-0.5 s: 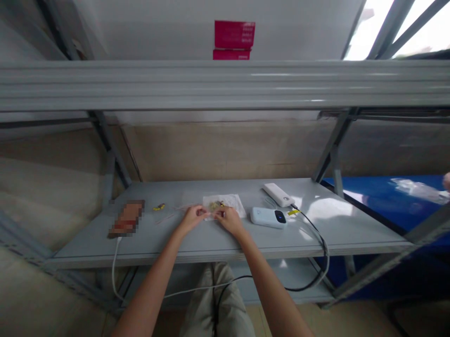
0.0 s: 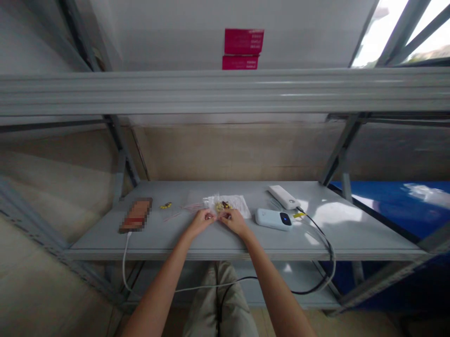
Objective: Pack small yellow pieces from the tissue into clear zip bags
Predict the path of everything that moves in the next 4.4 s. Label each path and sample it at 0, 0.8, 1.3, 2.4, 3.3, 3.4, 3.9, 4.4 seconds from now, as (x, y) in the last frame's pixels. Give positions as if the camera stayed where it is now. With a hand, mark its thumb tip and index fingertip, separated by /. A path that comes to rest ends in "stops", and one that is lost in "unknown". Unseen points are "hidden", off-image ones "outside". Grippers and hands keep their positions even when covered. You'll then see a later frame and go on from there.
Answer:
clear zip bag: (213, 208) (192, 201) (196, 201) stops
clear zip bag: (169, 211) (169, 211) (167, 210) (220, 204) stops
left hand: (217, 218)/(216, 219) (186, 196)/(182, 201) (170, 218)/(169, 210) (222, 208)/(222, 207) (218, 204)/(220, 205) stops
right hand: (219, 217)/(217, 219) (222, 209)/(221, 217) (225, 205)/(221, 213) (222, 201)/(218, 193) (219, 201)/(216, 199) (219, 201)/(216, 199) (220, 201)/(217, 203) (220, 204)/(218, 192)

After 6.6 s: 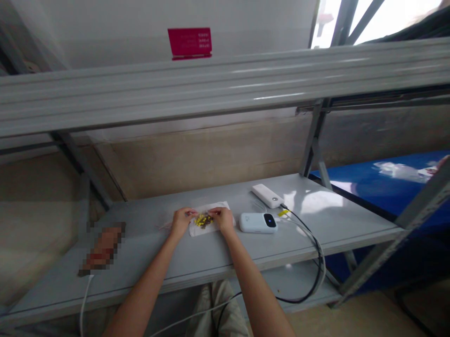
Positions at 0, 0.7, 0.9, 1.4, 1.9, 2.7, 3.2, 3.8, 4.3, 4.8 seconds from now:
clear zip bag: (202, 215) (201, 215) (200, 215) (198, 222) (194, 218) (154, 221) (170, 220) (170, 218) stops
left hand: (197, 214)/(197, 214) (195, 217)/(195, 218) (194, 220)/(194, 221) (199, 232)/(199, 233) (189, 224)/(193, 232) (162, 216)/(157, 218) (185, 237)/(173, 219) (169, 249)/(181, 219) (182, 240)/(184, 226) (182, 240)/(184, 229)
right hand: (210, 213)/(208, 211) (209, 215)/(207, 215) (209, 218)/(205, 218) (203, 229)/(201, 230) (205, 225)/(202, 225) (209, 223)/(204, 225) (207, 227)/(208, 234) (211, 231)/(216, 238) (214, 227)/(211, 227) (214, 228)/(212, 230)

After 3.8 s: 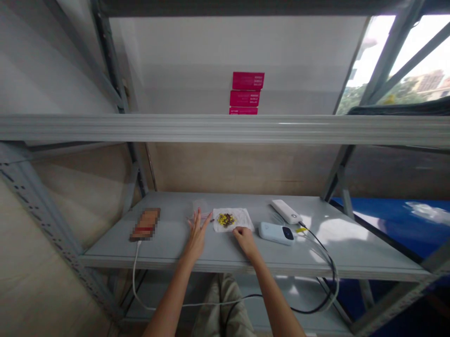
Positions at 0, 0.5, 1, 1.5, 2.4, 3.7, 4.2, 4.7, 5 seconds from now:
clear zip bag: (200, 212) (201, 211) (201, 211) (201, 211) (213, 221) (213, 219) (204, 215) (210, 219) (208, 218)
left hand: (197, 237)/(211, 215) (207, 233)/(209, 222) (207, 233)/(209, 224) (197, 220)/(202, 217) (216, 220)/(215, 222) (217, 222)/(212, 208) (211, 217)/(204, 204) (216, 222)/(213, 210) (215, 220)/(211, 208)
right hand: (235, 231)/(238, 237) (237, 227)/(234, 227) (237, 229)/(234, 230) (236, 227)/(233, 228) (217, 218)/(216, 215) (225, 215)/(220, 215) (216, 214)/(216, 215) (216, 211)/(215, 213) (223, 217)/(223, 218)

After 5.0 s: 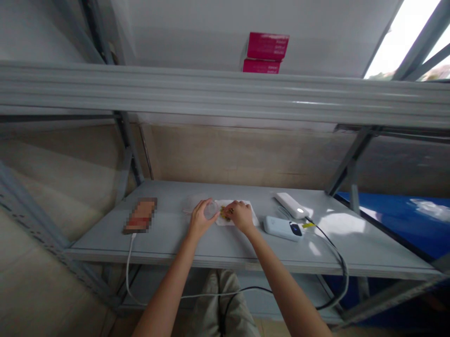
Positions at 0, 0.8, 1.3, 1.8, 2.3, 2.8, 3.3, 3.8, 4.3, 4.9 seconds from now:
right hand: (225, 210)/(225, 210) (222, 205)/(219, 204) (225, 210)/(224, 212) (226, 211)/(225, 213) (221, 202)/(219, 203) (224, 211)/(224, 212) (223, 207)/(223, 207) (223, 204)/(222, 205) (224, 212)/(224, 212) (219, 203)/(218, 204)

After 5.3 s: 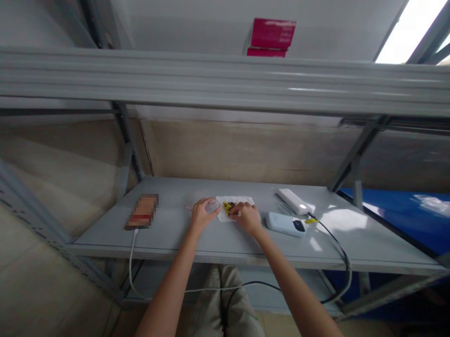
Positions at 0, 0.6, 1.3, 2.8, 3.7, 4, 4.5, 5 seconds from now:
clear zip bag: (193, 200) (193, 200) (193, 200) (193, 200) (193, 200) (201, 202) (222, 198) (222, 205)
clear zip bag: (211, 207) (214, 209) (215, 216) (217, 226) (177, 216) stops
left hand: (219, 208)/(216, 199) (220, 211)/(217, 199) (214, 203)/(214, 205) (217, 211)/(216, 213) (188, 213)/(185, 213) (191, 208)/(194, 212) (218, 204)/(223, 201) (224, 207)/(224, 207)
right hand: (232, 215)/(232, 214) (220, 202)/(219, 207) (223, 210)/(222, 209) (224, 212)/(224, 216) (226, 207)/(222, 213) (226, 210)/(222, 214) (226, 208)/(224, 198) (224, 209)/(221, 201)

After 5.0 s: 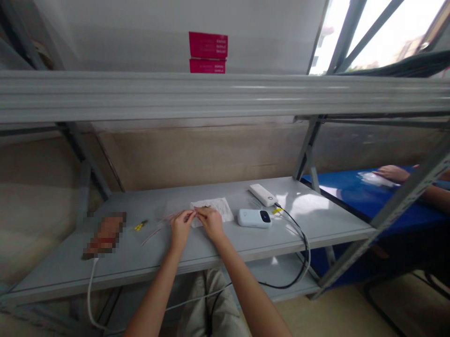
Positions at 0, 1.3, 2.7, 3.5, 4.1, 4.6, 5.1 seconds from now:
left hand: (194, 213)/(195, 213) (195, 220)/(195, 211) (195, 223)/(191, 204) (195, 222)/(188, 201) (198, 225)/(191, 205) stops
right hand: (195, 215)/(192, 208) (200, 213)/(196, 211) (207, 214)/(205, 215) (207, 209)/(205, 207) (201, 213)/(199, 214) (206, 216)/(205, 216) (200, 213)/(197, 213)

